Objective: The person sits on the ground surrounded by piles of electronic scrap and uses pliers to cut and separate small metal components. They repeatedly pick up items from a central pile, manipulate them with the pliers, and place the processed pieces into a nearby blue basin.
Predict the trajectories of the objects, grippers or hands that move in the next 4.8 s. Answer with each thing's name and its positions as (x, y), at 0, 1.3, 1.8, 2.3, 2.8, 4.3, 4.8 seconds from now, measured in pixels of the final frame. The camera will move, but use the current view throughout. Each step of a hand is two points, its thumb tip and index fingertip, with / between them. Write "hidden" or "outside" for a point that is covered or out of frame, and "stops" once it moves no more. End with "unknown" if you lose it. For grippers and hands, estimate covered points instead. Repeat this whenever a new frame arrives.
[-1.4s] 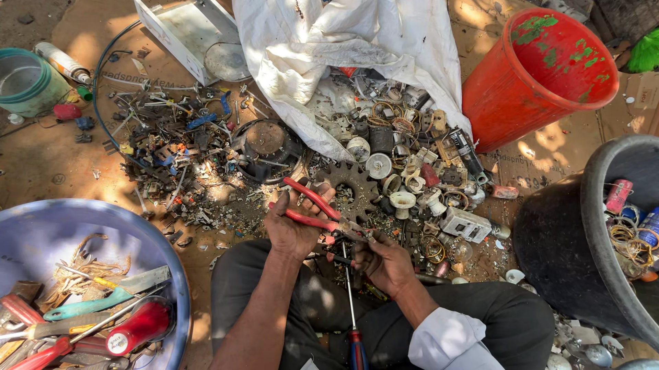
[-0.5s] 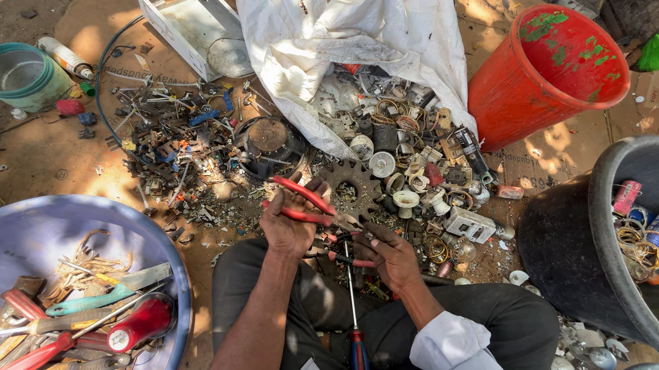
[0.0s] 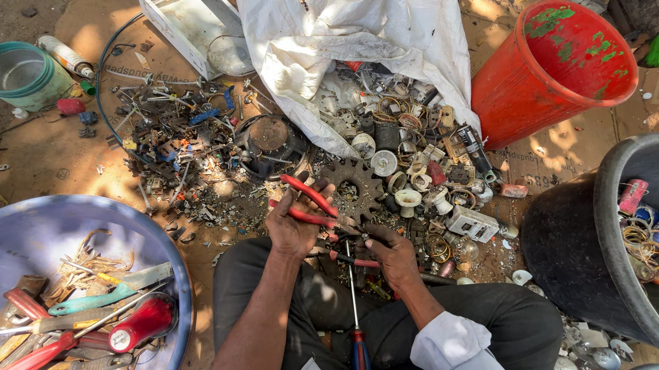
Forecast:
red-handled pliers: (323, 213) (321, 214) (308, 221) (292, 219) (276, 216) (284, 225) (284, 223)
cutters with red and black grips: (339, 252) (339, 252) (339, 252) (338, 242) (399, 244) (359, 309) (371, 282)
small metal component: (364, 235) (365, 238) (351, 245) (339, 236) (324, 243) (323, 264) (327, 259)
left hand: (285, 190)/(307, 177) (280, 191)/(301, 185) (273, 196)/(292, 198) (246, 194)/(275, 193) (235, 189)/(262, 186) (252, 183)/(269, 186) (248, 187)/(263, 195)
right hand: (368, 243)/(366, 229) (370, 243)/(368, 237) (358, 249)/(355, 242) (344, 272)/(346, 252) (399, 258)/(395, 247) (380, 339)/(363, 332) (388, 297)/(383, 283)

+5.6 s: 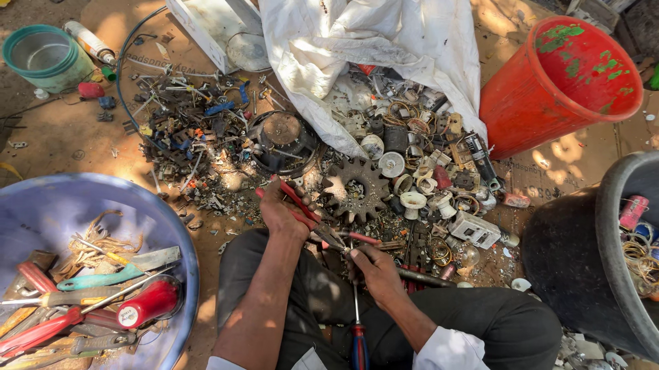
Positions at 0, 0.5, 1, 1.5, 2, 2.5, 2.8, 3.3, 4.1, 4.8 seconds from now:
red-handled pliers: (306, 217) (306, 219) (308, 209) (327, 208) (336, 209) (338, 208) (341, 210) (340, 206) (337, 205) (324, 213)
small metal component: (347, 251) (347, 251) (359, 244) (370, 238) (373, 238) (375, 237) (376, 237) (374, 236) (374, 236) (360, 246)
left hand: (276, 180)/(287, 187) (274, 184)/(288, 190) (272, 184)/(287, 187) (286, 178)/(313, 171) (296, 185)/(319, 161) (298, 188)/(322, 162) (301, 187)/(328, 166) (298, 184)/(327, 161) (295, 178)/(325, 166) (295, 185)/(310, 180)
right hand: (353, 253)/(348, 258) (351, 257)/(352, 250) (363, 251)/(364, 247) (373, 247)/(375, 240) (379, 243)/(378, 238) (380, 243)/(379, 240) (381, 242)/(381, 239) (380, 243)/(380, 240) (380, 241)/(381, 237) (365, 252)/(364, 246)

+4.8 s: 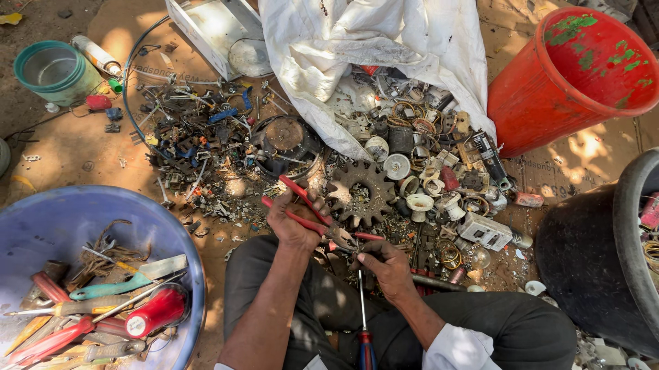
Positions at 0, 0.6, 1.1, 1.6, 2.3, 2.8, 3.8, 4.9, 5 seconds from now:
red-handled pliers: (317, 220) (289, 220) (280, 213) stops
cutters with red and black grips: (343, 244) (338, 245) (410, 258) (401, 268) (353, 300) (358, 291) stops
small metal component: (357, 251) (335, 239) (327, 240) (322, 246) (322, 248) (324, 248) (328, 241) stops
left hand: (287, 193)/(303, 187) (250, 193)/(266, 196) (242, 185)/(266, 181) (241, 184)/(267, 180) (245, 182)/(268, 180) (248, 181)/(267, 185) (247, 186)/(261, 187) stops
right hand: (362, 257)/(361, 251) (349, 263)/(358, 252) (418, 311)/(406, 298) (403, 322)/(398, 310) (375, 340)/(357, 329) (372, 329)/(359, 308) (375, 333)/(349, 313) (374, 328)/(360, 311) (371, 330)/(353, 312)

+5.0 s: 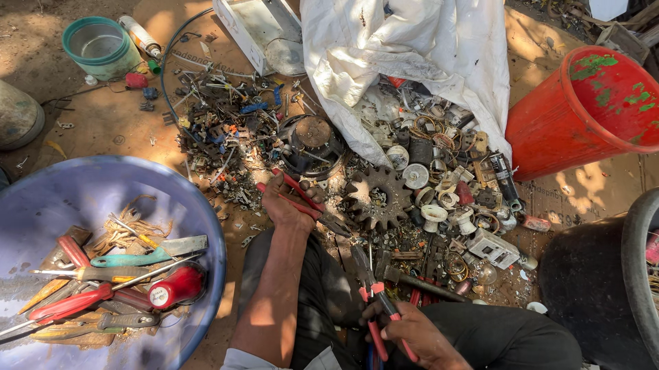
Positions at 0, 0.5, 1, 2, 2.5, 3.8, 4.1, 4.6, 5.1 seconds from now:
red-handled pliers: (310, 208) (312, 208) (312, 211) (336, 241) (358, 250) (353, 231) (353, 231) (353, 233) (336, 223)
cutters with red and black grips: (374, 293) (375, 285) (373, 288) (373, 278) stops
small metal component: (352, 239) (353, 241) (355, 234) (388, 271) (418, 273) (403, 249) (402, 250) (401, 255) (416, 253)
left hand: (281, 176)/(291, 182) (283, 177)/(294, 181) (279, 183)/(294, 189) (308, 214)/(320, 219) (323, 221)/(337, 231) (322, 209)/(334, 213) (322, 207)/(332, 211) (321, 207)/(332, 212) (298, 203)/(313, 206)
right hand: (387, 332)/(369, 312) (387, 325)/(380, 306) (374, 312)/(379, 292) (391, 277)/(388, 270) (428, 282)/(424, 269) (408, 257)/(411, 250) (406, 257)/(404, 253) (409, 267)/(406, 259) (419, 254)/(417, 249)

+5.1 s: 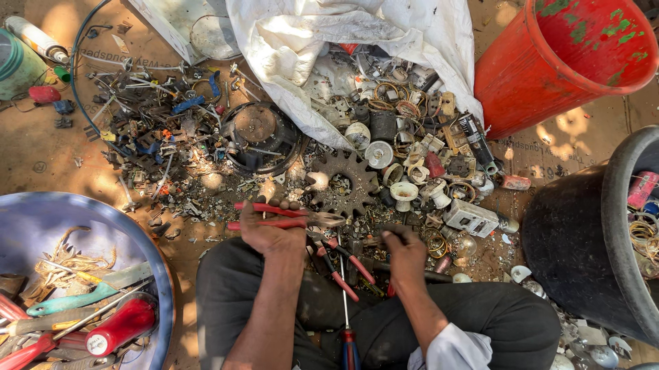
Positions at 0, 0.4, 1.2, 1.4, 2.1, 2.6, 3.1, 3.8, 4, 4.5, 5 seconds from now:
red-handled pliers: (291, 218) (286, 215) (296, 213) (300, 212) (324, 199) (331, 205) (324, 193) (337, 210) stops
small metal component: (384, 232) hidden hidden hidden (389, 236) (390, 229) (374, 228) (372, 228) (372, 226) (372, 230) (333, 196)
left hand: (246, 204)/(264, 204) (232, 203)/(249, 204) (239, 201)/(256, 200) (246, 200)/(260, 199) (280, 188)/(305, 171) (319, 192)/(326, 191) (344, 217)/(333, 206) (363, 226)/(369, 226) (365, 225)/(370, 223) (368, 229)/(372, 226) (325, 198)/(326, 195)
right hand: (387, 233)/(385, 227) (353, 231)/(354, 226) (361, 228)/(362, 224) (378, 229)/(374, 227) (395, 241)/(389, 228) (391, 230)/(389, 221) (376, 236)/(379, 226) (380, 228)/(376, 225) (380, 227)/(376, 226) (379, 229)/(375, 230) (345, 246)/(356, 228)

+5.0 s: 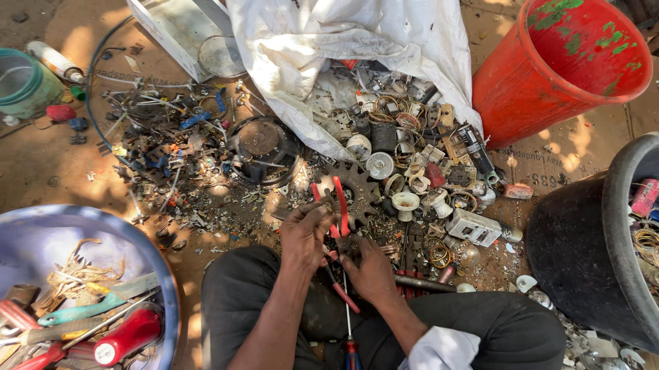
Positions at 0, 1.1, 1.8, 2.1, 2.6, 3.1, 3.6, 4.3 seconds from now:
red-handled pliers: (336, 218) (336, 218) (336, 218) (341, 226) (342, 252) (378, 240) (358, 251) (359, 252)
left hand: (323, 208)/(324, 205) (333, 209)/(336, 204) (339, 213)/(341, 205) (335, 214)/(336, 205) (331, 215)/(338, 213) (335, 213)/(338, 202) (334, 212)/(333, 208) (336, 212)/(337, 200)
right hand: (344, 256)/(355, 238) (584, 349)/(581, 336) (379, 279)/(379, 261) (345, 278)/(355, 247) (352, 274)/(358, 266) (383, 273)/(380, 264) (355, 284)/(358, 278) (362, 286)/(357, 275)

